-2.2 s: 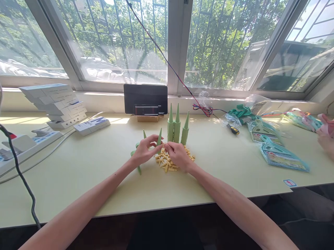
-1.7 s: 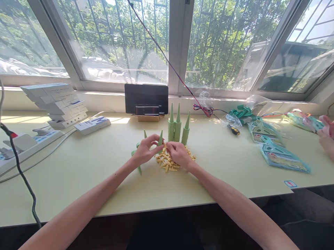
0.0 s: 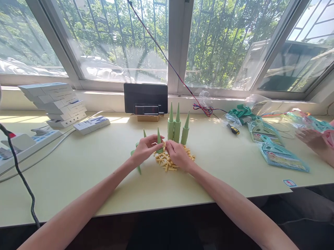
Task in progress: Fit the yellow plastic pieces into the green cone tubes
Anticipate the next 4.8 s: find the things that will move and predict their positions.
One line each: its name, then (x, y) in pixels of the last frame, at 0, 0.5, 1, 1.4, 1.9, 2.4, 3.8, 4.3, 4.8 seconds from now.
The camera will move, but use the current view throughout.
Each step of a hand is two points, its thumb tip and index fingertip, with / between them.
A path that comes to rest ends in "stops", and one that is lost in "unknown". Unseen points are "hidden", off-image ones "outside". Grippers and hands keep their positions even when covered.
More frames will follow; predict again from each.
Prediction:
green cone tube: (159, 140) (159, 141) (158, 141) (158, 141) (159, 143) (158, 145) (156, 144) (157, 147) (156, 150)
left hand: (164, 145)/(164, 139) (165, 146)/(166, 144) (165, 148)/(165, 145) (165, 148)/(165, 145) (165, 148)/(164, 148) (165, 147)/(167, 145) stops

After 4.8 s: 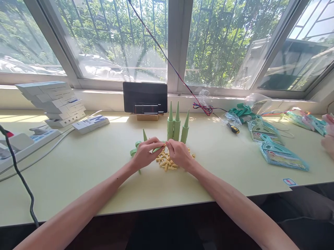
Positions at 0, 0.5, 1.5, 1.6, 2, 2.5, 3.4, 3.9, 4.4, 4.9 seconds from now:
green cone tube: (156, 149) (156, 149) (157, 149) (157, 149) (157, 143) (157, 144) (152, 137) (149, 139) stops
small yellow plastic piece: (165, 144) (165, 145) (165, 145) (165, 145) (165, 143) (165, 144) (161, 137) (154, 139) stops
left hand: (164, 148)/(167, 147) (164, 148)/(167, 148) (164, 148)/(166, 149) (164, 147)/(166, 148) (164, 145)/(165, 143) (164, 145)/(164, 147) (160, 138)/(157, 134) (156, 138)/(150, 140) (155, 139)/(149, 142) (149, 132)/(147, 131)

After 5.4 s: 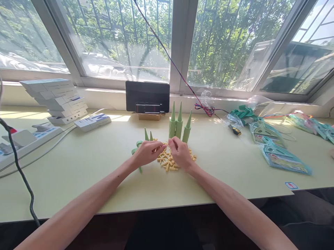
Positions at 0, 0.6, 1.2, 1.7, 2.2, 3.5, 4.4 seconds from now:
right hand: (170, 139)/(172, 148) (168, 140)/(181, 150) (175, 117)/(175, 113) (173, 111)/(174, 112) (173, 108)/(173, 114) (171, 125)/(172, 120) (177, 117)/(177, 121)

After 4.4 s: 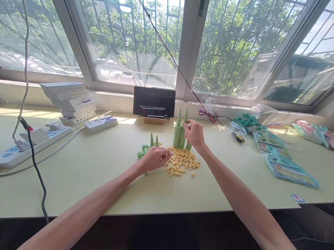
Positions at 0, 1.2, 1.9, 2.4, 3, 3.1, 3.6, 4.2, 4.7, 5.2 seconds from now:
green cone tube: (186, 124) (178, 136) (172, 148) (170, 144) stops
left hand: (171, 154)/(163, 161) (170, 149)/(167, 154) (172, 155)/(171, 149) (169, 152)/(170, 146) stops
right hand: (182, 122)/(182, 126) (175, 139)/(176, 141) (171, 148)/(172, 154) (176, 144)/(172, 149) (172, 157)/(170, 155) (172, 158)/(170, 156) (171, 158)/(173, 159) (171, 158)/(169, 155) (172, 158)/(170, 158) (172, 157)/(174, 160)

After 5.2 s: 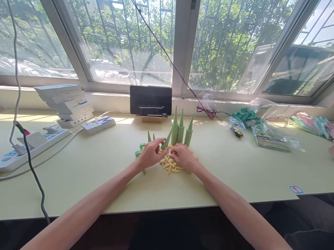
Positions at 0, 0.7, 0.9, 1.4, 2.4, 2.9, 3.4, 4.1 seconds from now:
right hand: (171, 155)/(173, 158) (173, 144)/(173, 149) (175, 141)/(175, 147) (175, 141)/(174, 147) (173, 143)/(173, 149) (171, 145)/(171, 149) (171, 145)/(172, 148) (171, 145)/(170, 144)

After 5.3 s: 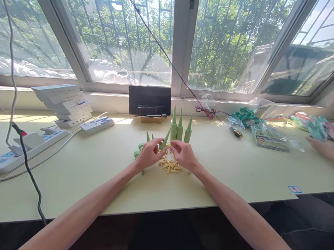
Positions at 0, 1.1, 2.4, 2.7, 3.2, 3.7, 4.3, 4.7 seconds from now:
right hand: (170, 147)/(168, 145) (170, 142)/(172, 153) (170, 145)/(172, 151) (171, 144)/(172, 152) (171, 142)/(172, 153) (169, 144)/(172, 155) (168, 146)/(169, 154) (167, 147)/(168, 157)

